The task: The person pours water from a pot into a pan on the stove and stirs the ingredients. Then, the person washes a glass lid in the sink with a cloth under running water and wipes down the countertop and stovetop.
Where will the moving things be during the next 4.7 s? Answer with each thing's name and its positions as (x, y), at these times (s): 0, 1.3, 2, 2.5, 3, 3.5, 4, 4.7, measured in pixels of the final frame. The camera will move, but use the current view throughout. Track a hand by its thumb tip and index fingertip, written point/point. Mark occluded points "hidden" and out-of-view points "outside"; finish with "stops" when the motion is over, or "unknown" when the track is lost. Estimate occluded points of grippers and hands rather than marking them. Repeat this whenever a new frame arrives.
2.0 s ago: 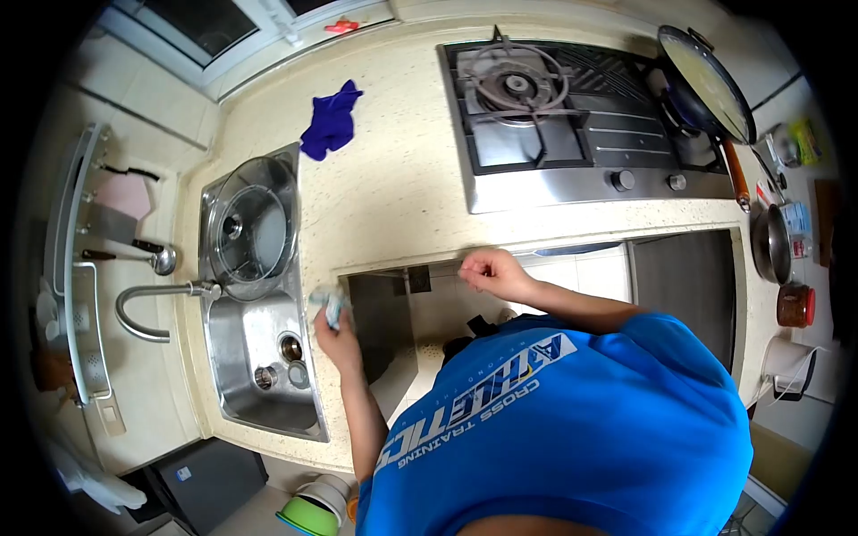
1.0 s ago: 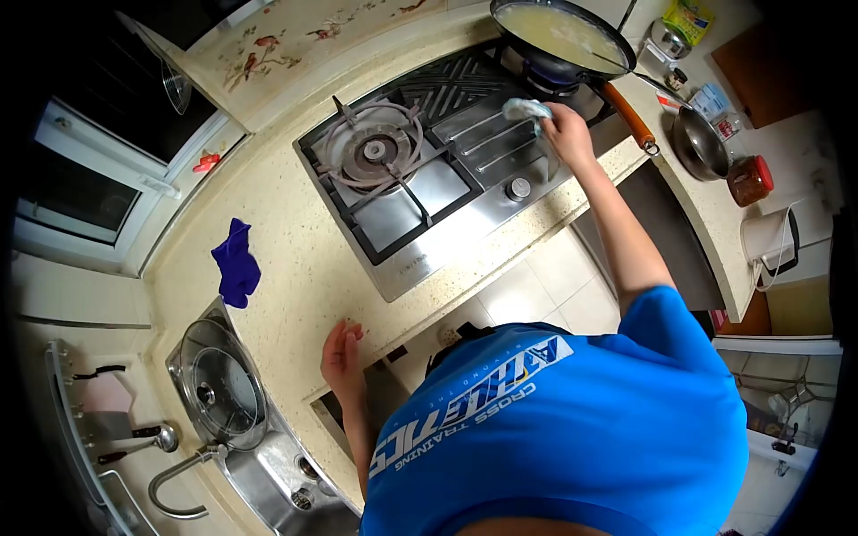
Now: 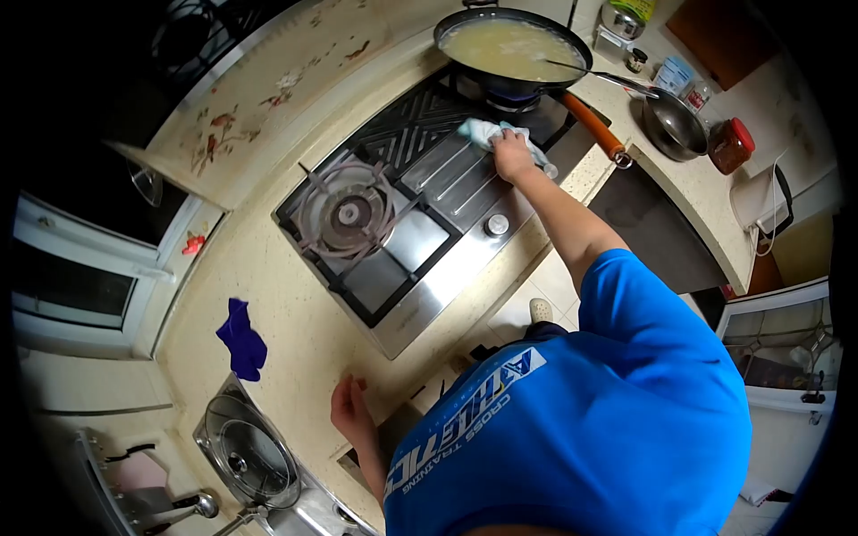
white and light blue dishcloth: (504, 139) (598, 103) (708, 214) (697, 188) (691, 200) stops
stainless steel bowl: (673, 126) (673, 126) (673, 126) (673, 126) (673, 126) (669, 125) (687, 140) (700, 131)
left hand: (353, 386)/(352, 377) (540, 280)/(534, 276) (550, 285)/(548, 277) (586, 264)/(582, 259) (649, 241)/(643, 237) (572, 317)/(566, 316) (596, 319)/(590, 319) (594, 327)/(588, 329)
right hand: (500, 149)/(494, 145) (617, 109)/(611, 103) (713, 224)/(711, 216) (701, 188)/(697, 177) (717, 187)/(716, 183) (699, 146)/(697, 146) (721, 156)/(720, 164) (725, 186)/(722, 186)

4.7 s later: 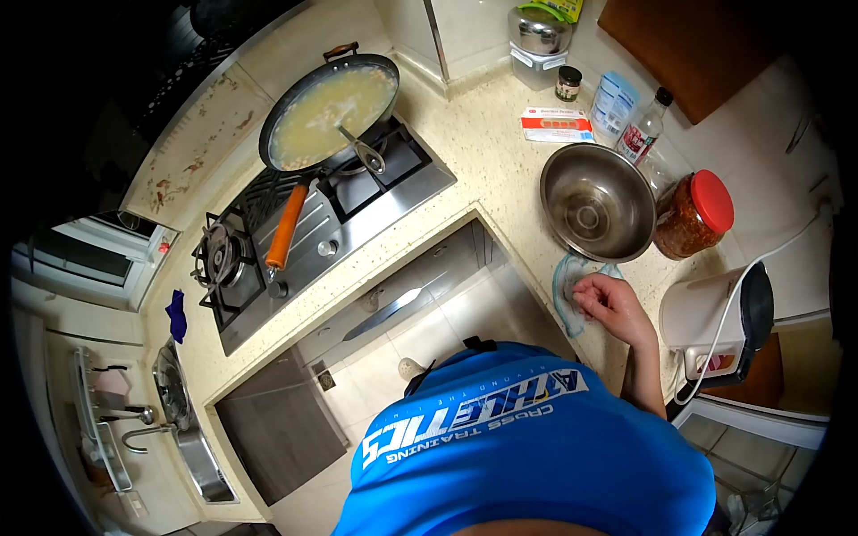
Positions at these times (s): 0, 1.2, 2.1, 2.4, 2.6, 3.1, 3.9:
long metal spatula: (359, 147) (359, 147) (343, 124) (321, 112) (314, 112) (329, 125) (378, 99)
left hand: (389, 394)/(389, 393) (397, 401)/(398, 400) (342, 358)/(347, 355) (333, 348)/(340, 346) (344, 356)/(350, 357) (356, 353)/(360, 355) (343, 296)/(353, 297)
right hand: (579, 297)/(579, 295) (584, 307)/(582, 298) (367, 132)/(364, 121) (337, 114)/(340, 105) (328, 117)/(330, 107) (352, 128)/(348, 120) (421, 94)/(411, 85)

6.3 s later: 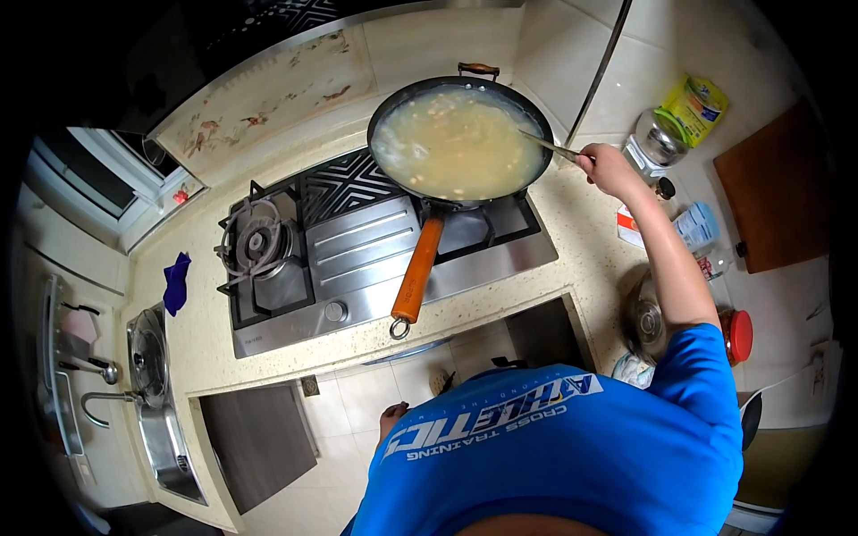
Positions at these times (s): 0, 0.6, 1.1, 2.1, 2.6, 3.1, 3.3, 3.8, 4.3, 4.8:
long metal spatula: (555, 149) (540, 184) (519, 182) (508, 134) (512, 177) (513, 158) (531, 116) (551, 150) (554, 184) (520, 190)
left hand: (404, 406)/(407, 406) (408, 404)/(411, 406) (413, 395)/(417, 397) (426, 311)/(398, 274) (426, 309)/(406, 275) stops
right hand: (578, 154)/(584, 160) (555, 182)/(561, 198) (579, 189)/(576, 204) (544, 150)/(546, 149) (545, 172)/(552, 189) (580, 175)/(576, 186) (587, 153)/(584, 144) (580, 165)/(581, 164) (588, 187)/(588, 198) (591, 192)/(579, 201)

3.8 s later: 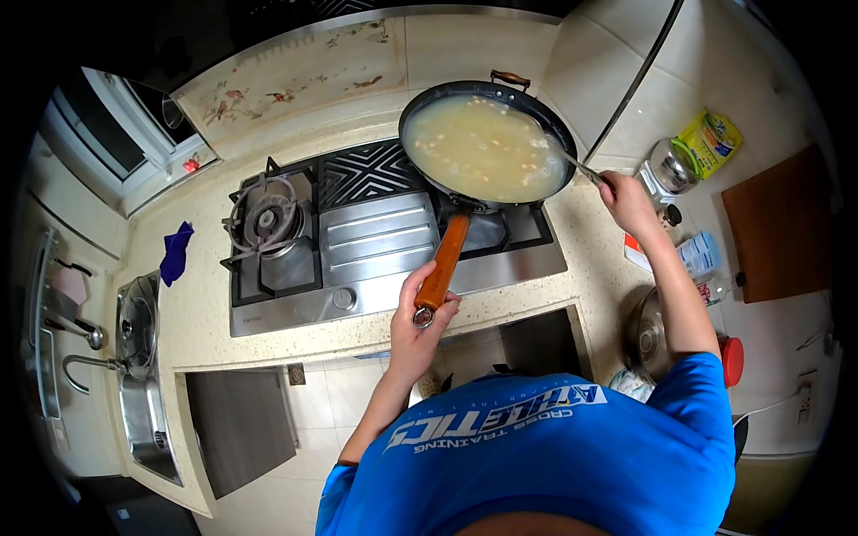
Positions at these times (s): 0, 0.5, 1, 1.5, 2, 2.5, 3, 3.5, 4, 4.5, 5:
long metal spatula: (578, 165) (580, 197) (548, 198) (575, 130) (548, 148) (537, 177) (536, 186) (570, 128) (567, 184) (550, 202) (562, 151)
right hand: (603, 183)/(604, 182) (612, 203)/(609, 214) (614, 208)/(602, 216) (623, 174)/(624, 158) (571, 168)/(571, 160) (564, 183)/(559, 190) (602, 203)/(605, 213) (612, 174)/(613, 158) (600, 200)/(595, 198) (597, 213)/(581, 212) (612, 188)/(598, 182)

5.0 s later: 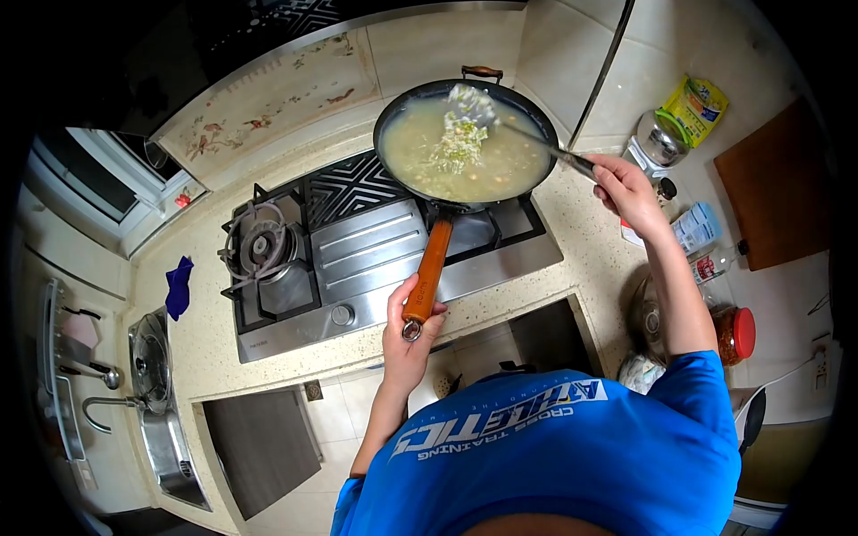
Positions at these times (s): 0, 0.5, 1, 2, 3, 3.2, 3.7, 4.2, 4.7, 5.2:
long metal spatula: (536, 141) (530, 145) (519, 181) (604, 176) (529, 154) (504, 142) (493, 166) (544, 195) (558, 176) (503, 140)
right hand: (594, 172)/(578, 167) (558, 165)/(556, 153) (551, 183)/(539, 182) (690, 222)/(677, 198) (563, 173)/(561, 162) (530, 162)/(534, 153) (525, 189)/(526, 176) (597, 225)/(595, 209) (604, 203)/(603, 195) (539, 163)/(536, 160)

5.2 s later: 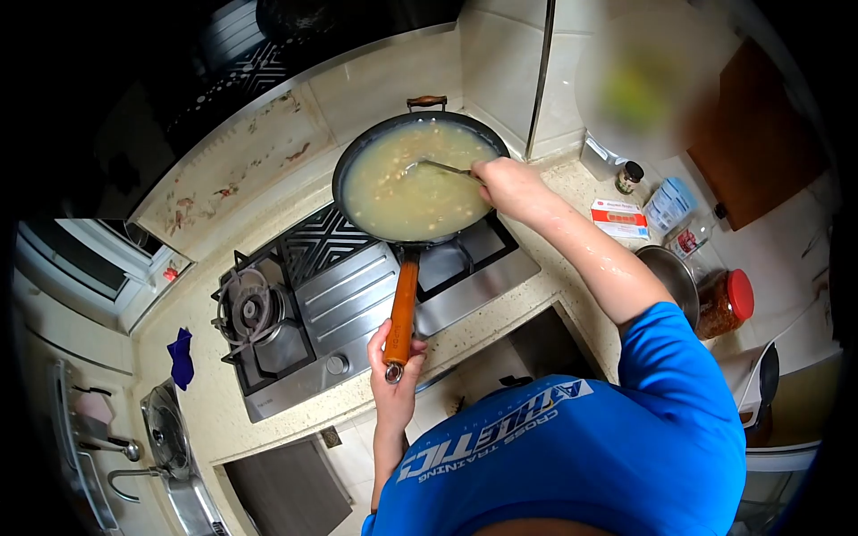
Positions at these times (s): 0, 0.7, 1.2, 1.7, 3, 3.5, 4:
white and light blue dishcloth: (634, 364) (634, 364) (634, 364) (642, 369) (487, 129) (456, 107) (449, 109)
long metal spatula: (453, 169) (457, 213) (474, 241) stops
left hand: (418, 356)/(388, 322) (419, 357)/(389, 323) (407, 356)/(385, 321) (406, 355)/(382, 319) (407, 362)/(372, 338) (400, 375)/(367, 363) (406, 360)/(371, 351)
right hand: (489, 185)/(487, 182) (491, 236)/(488, 221) (553, 332)/(554, 306) (632, 387)/(638, 377) (485, 129)/(482, 123) (457, 113)/(450, 98) (446, 104)/(439, 102)

